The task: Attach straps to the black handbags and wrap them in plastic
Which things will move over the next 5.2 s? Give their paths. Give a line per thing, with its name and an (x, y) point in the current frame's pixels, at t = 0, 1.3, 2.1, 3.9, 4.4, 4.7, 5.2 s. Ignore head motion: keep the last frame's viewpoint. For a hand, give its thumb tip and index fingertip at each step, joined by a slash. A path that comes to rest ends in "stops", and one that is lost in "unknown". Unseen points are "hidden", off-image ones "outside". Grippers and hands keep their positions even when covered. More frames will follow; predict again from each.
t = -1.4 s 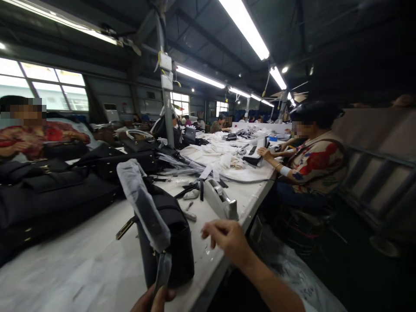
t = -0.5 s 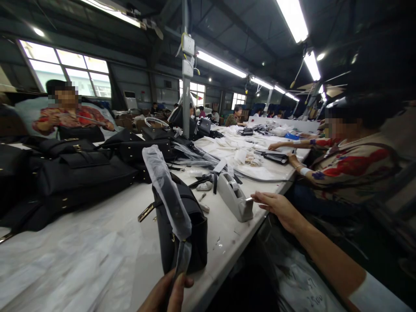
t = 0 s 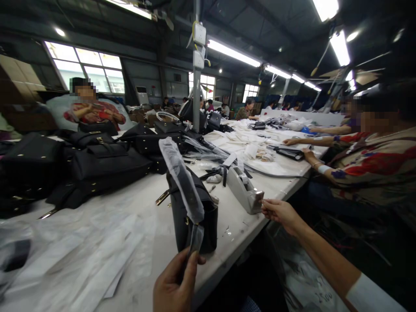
black handbag with plastic-wrapped strap: (193, 213) (202, 202) (202, 199) (270, 182) (229, 133) stops
left hand: (200, 252)/(200, 257) (198, 257)/(205, 270) (204, 262)/(211, 280) unknown
right hand: (259, 203)/(262, 206) (201, 246)/(204, 260) (193, 249)/(193, 255) (243, 60)/(236, 79) unknown

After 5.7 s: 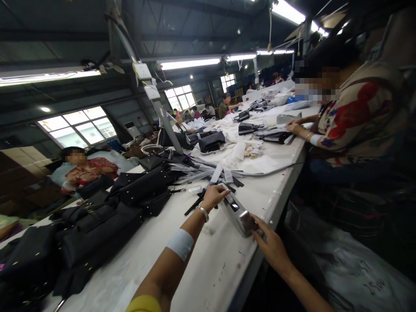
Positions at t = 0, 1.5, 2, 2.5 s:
black handbag with gold clasp: (101, 238) (107, 230) (106, 230) (175, 244)
gray tape dispenser: (237, 214) (238, 204) stops
left hand: (229, 190)/(226, 191) (74, 242)/(67, 243) (79, 237)/(71, 240) (143, 296)/(136, 286)

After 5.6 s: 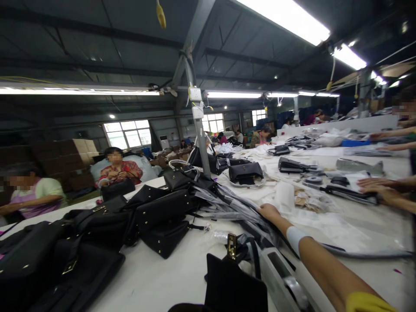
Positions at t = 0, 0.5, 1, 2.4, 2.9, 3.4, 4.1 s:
black strap in plastic sleeve: (263, 217) (267, 217) (254, 226) outside hidden hidden hidden
right hand: (256, 206)/(258, 203) (257, 207)/(259, 204) (240, 220)/(238, 210) unknown

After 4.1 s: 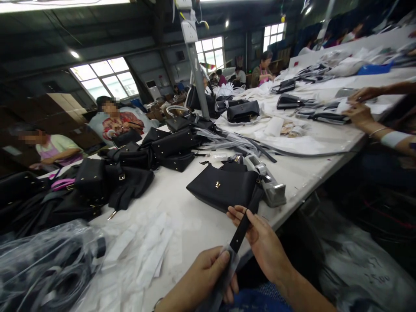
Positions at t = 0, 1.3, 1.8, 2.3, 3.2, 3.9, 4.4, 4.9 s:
black handbag with gold clasp: (224, 189) (224, 189) (224, 189) (224, 189) (201, 230) (215, 229) (219, 233) (222, 234)
black strap in plastic sleeve: (231, 253) (232, 247) (227, 250) (219, 249) (170, 262) (181, 242) (175, 249) (182, 247)
left hand: (232, 247)/(236, 271) (204, 262)/(219, 247) (195, 264)/(211, 250) (214, 253)/(220, 271) (222, 214)/(225, 212) (225, 210)/(220, 221) (230, 212)/(218, 224) (238, 210)/(226, 220)
right hand: (247, 209)/(237, 208) (260, 240)/(256, 231) (253, 245)/(251, 236) (253, 188)/(246, 184) (234, 260)/(225, 259) (234, 220)/(231, 210) (232, 221)/(233, 211) (234, 220)/(234, 212)

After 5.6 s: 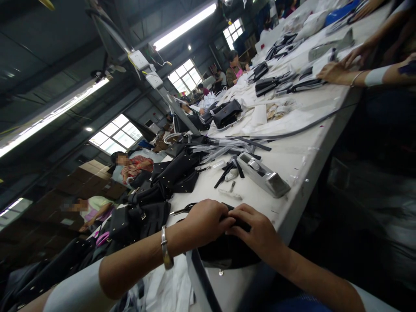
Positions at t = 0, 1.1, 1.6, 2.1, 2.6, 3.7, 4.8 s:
black handbag with gold clasp: (224, 244) (226, 244) (228, 243) (228, 242) (227, 242) (224, 245) (205, 248)
black strap in plastic sleeve: (200, 273) (198, 289) (244, 224) (204, 285) (214, 291) (216, 296) (194, 288)
left hand: (232, 220)/(225, 228) (240, 233)/(238, 222) (234, 232)/(233, 220) (234, 231)/(232, 220) (233, 221)/(225, 223) (232, 231)/(228, 225) (194, 251)/(212, 258)
right hand: (231, 227)/(226, 219) (232, 223)/(238, 226) (277, 220)/(282, 226) (251, 223)/(244, 214) (236, 223)/(236, 226) (236, 229)/(239, 230) (208, 251)/(194, 247)

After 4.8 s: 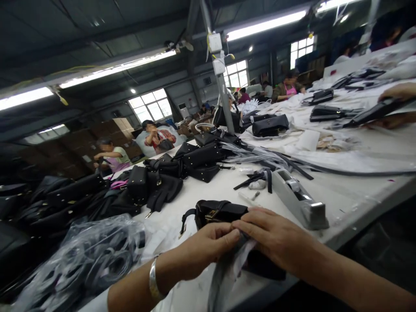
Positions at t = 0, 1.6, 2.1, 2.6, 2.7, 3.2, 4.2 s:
black handbag with gold clasp: (237, 236) (217, 246) (198, 244) (185, 247) (187, 246) (190, 241) (227, 240)
black strap in plastic sleeve: (229, 264) hidden hidden (217, 199) (216, 203) (221, 200) (246, 164)
left hand: (242, 232)/(251, 248) (161, 201)/(164, 192) (169, 223)/(169, 215) (170, 201)/(169, 190) (172, 200)/(171, 187) (178, 201)/(183, 188) (223, 204)/(226, 194)

